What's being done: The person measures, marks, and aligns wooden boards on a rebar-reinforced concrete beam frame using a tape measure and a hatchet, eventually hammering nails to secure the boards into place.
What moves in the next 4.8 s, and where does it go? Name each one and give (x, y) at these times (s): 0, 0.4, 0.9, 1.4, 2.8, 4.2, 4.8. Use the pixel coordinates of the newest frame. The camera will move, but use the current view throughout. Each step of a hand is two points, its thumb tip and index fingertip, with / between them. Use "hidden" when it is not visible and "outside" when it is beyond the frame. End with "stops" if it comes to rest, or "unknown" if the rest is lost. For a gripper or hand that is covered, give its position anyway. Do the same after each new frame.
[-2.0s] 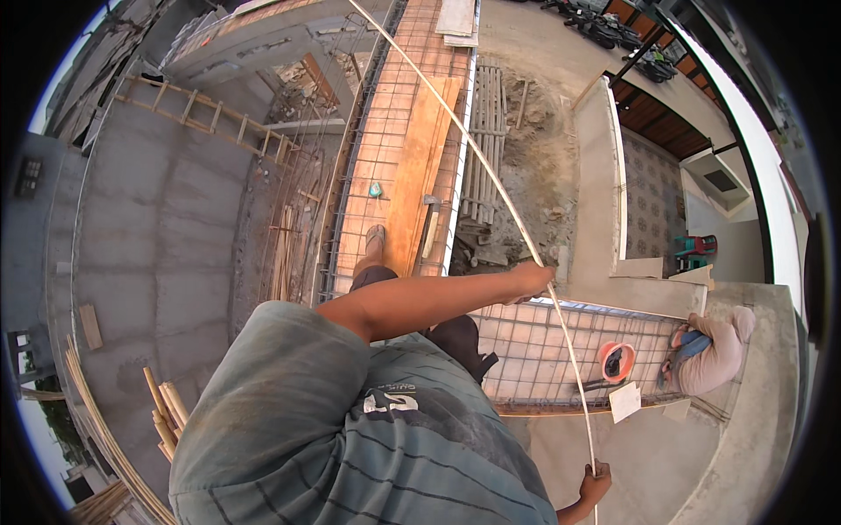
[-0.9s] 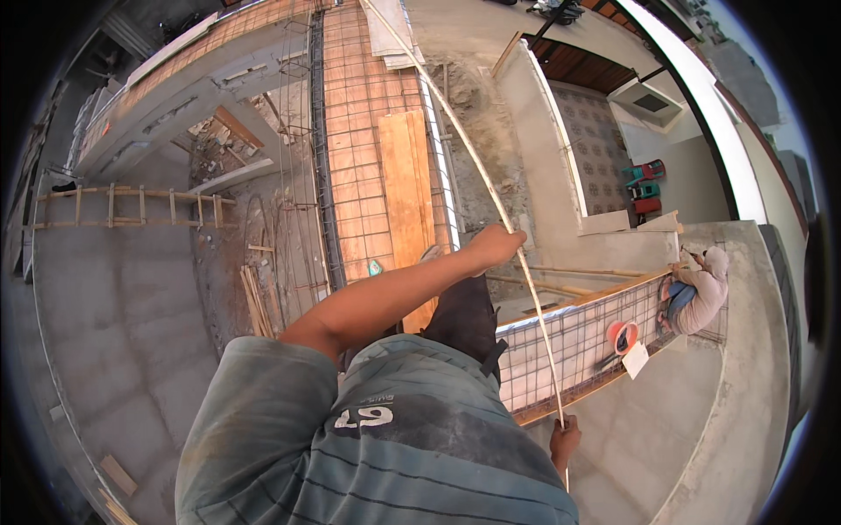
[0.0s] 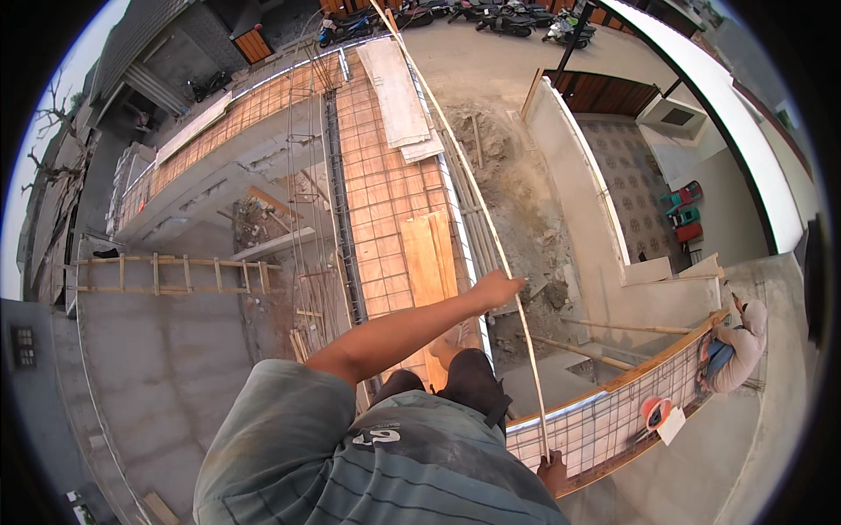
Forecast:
long thin wooden board: (507, 269) (508, 243) (503, 216) (491, 214) (487, 289) (470, 265) (465, 275)
left hand: (522, 280)/(503, 296) (523, 246)/(505, 263) (512, 217)/(499, 230) (494, 201)/(488, 212) (464, 195)/(458, 196) (452, 168)/(445, 169) (448, 175)/(444, 176)
right hand: (543, 459)/(550, 452) (542, 439)/(548, 434) (536, 400)/(540, 393) (531, 338)/(533, 337) (495, 311)/(496, 311) (474, 281)/(475, 282) (471, 289)/(474, 287)

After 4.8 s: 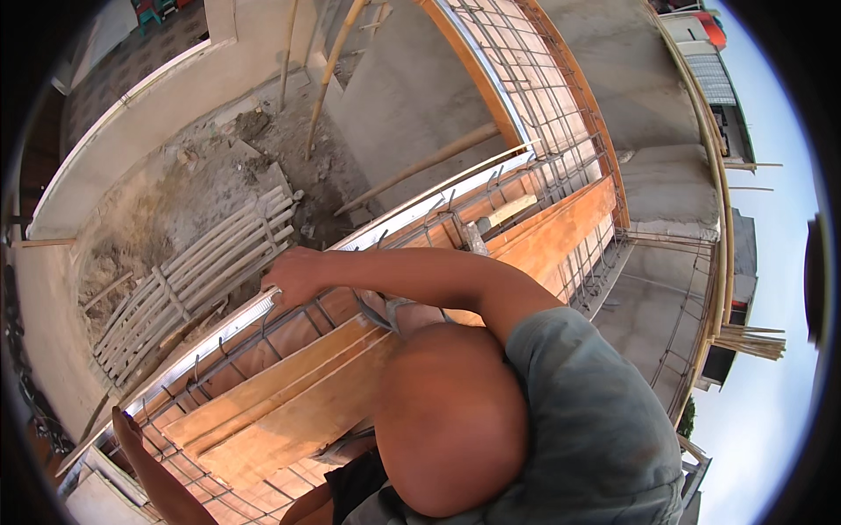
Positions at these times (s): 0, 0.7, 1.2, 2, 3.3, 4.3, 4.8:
long thin wooden board: (250, 304) (227, 309) (179, 352) (172, 357) (172, 359) (176, 356) (259, 294)
left hand: (113, 403)/(118, 412) (105, 430)/(112, 440) (133, 374)/(136, 385) (133, 387)/(144, 394) (126, 387)/(138, 397) (129, 388)/(141, 395) (124, 396)/(133, 401)
right hand: (280, 302)/(270, 290) (308, 255)/(301, 252) (345, 240)/(338, 234) (344, 244)/(333, 238) (343, 243)/(334, 236) (339, 245)/(332, 239) (337, 256)/(328, 251)

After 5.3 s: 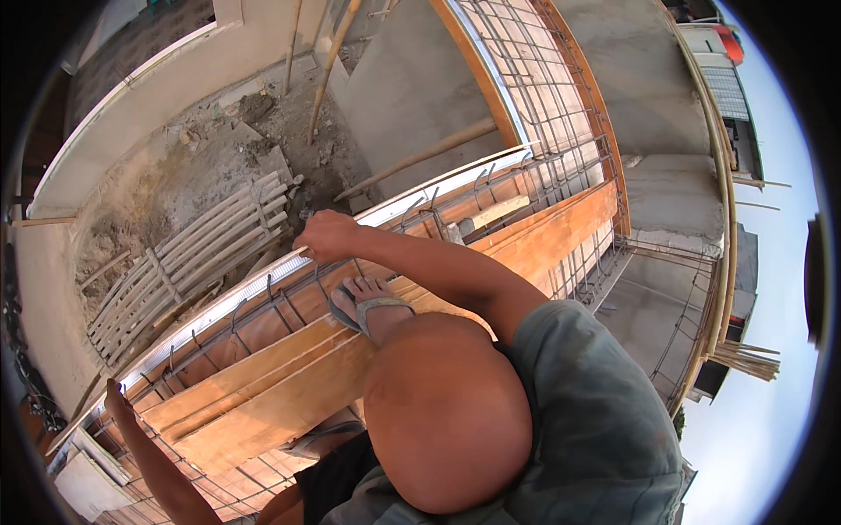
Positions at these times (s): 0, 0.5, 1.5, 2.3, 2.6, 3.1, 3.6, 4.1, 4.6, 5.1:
long thin wooden board: (250, 278) (248, 282) (243, 280) (227, 298) (236, 291) stops
left hand: (107, 373)/(114, 377) (104, 375)/(114, 381) (221, 232)/(215, 249) (293, 246)/(289, 249) (293, 224)/(296, 236) (286, 201)/(296, 241) (287, 202)/(298, 241) (290, 214)/(299, 233) (301, 216)/(299, 222) (294, 231)/(291, 242)
right hand: (311, 254)/(300, 247) (309, 257)/(298, 248) (316, 251)/(311, 250) (300, 251)/(298, 245) (299, 227)/(300, 226) (300, 230)/(294, 220) (300, 213)/(303, 209) (309, 204)/(308, 207) (308, 211)/(306, 217) (295, 242)/(309, 234)

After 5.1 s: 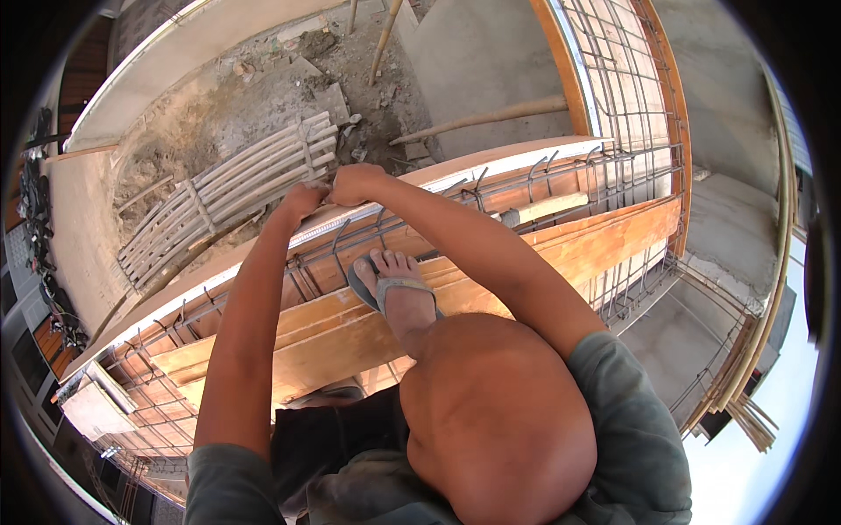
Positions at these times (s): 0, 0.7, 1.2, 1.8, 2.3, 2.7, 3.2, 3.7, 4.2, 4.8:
long thin wooden board: (260, 244) (259, 244) (248, 251) (239, 250) (227, 270) (262, 240) stops
hatchet with wooden handle: (539, 210) (520, 224) (510, 217) (537, 193) (467, 184) (375, 152) (344, 163) (347, 175) (345, 167) (349, 164)
left hand: (329, 187)/(325, 198) (346, 194)/(346, 196) (338, 193)/(338, 193) (371, 189)/(370, 182) (338, 210)/(335, 202) (351, 193)/(349, 191) (351, 193)/(348, 194) stops
right hand: (327, 201)/(345, 193) (529, 218)/(522, 211) (522, 214)/(518, 194) (552, 176)/(556, 149) (483, 177)/(478, 158) (426, 158)/(423, 141) (383, 168)/(373, 146) (385, 170)/(365, 148) (384, 165)/(371, 147) (388, 188)/(396, 160)

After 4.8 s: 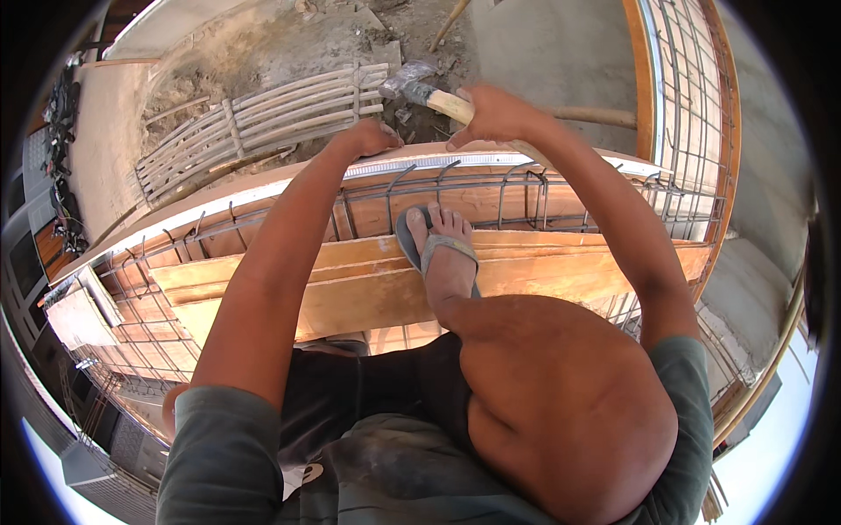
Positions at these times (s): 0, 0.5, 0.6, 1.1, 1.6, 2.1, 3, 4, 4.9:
long thin wooden board: (297, 169) (301, 168) (303, 167) (306, 165) (303, 169) (301, 166) (311, 165) (323, 157) (266, 154)
hatchet with wooden handle: (445, 102) (451, 98) (451, 105) (449, 98) (444, 121) (446, 79) (525, 86) (494, 102) (472, 169)
left hand: (401, 146)/(397, 145) (399, 145)/(392, 143) (403, 146)/(393, 143) (412, 144)/(400, 142) (408, 147)/(394, 145) (402, 146)/(390, 144) (391, 145)/(375, 142) (402, 143)/(389, 141) (383, 126)/(381, 122)
right hand: (457, 144)/(468, 120) (479, 117)/(464, 100) (480, 120)/(462, 101) (477, 123)/(454, 99) (475, 119)/(458, 98) (470, 104)/(461, 82) (542, 124)/(538, 106) (546, 163)/(538, 113) (550, 197)/(545, 176)

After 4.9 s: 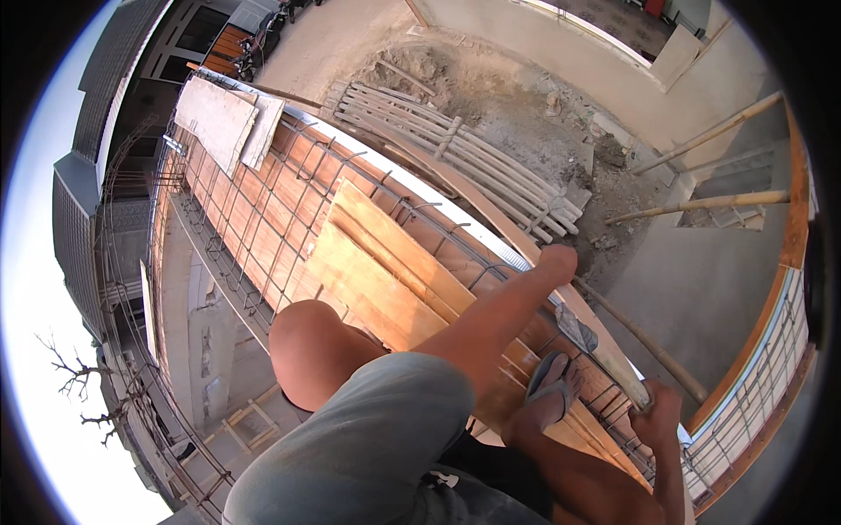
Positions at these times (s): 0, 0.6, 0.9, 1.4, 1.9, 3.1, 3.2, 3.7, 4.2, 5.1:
long thin wooden board: (493, 215) (474, 201) (513, 214) (528, 221) (511, 169) (428, 95) (397, 99) (306, 200) (336, 197) (536, 324)
hatchet with wooden handle: (607, 358) (615, 372) (647, 372) (679, 359) (703, 358) (664, 358) (648, 366) (578, 369) (571, 381) (596, 480)
left hand: (567, 274)/(566, 268) (516, 236)/(506, 227) (556, 245)/(543, 241) (564, 248)/(561, 249) (575, 224)/(578, 224) (492, 139)/(482, 160) (461, 140)/(458, 158) (370, 245)/(370, 262) (469, 333)/(472, 297) (483, 307)/(490, 288)
right hand: (633, 409)/(641, 395) (643, 417)/(646, 400) (666, 425)/(670, 409) (689, 419)/(699, 400) (715, 409)/(726, 397) (683, 415)/(699, 409) (678, 413)/(695, 407) (628, 401)/(637, 395) (604, 418)/(620, 408) (568, 469)/(557, 481)

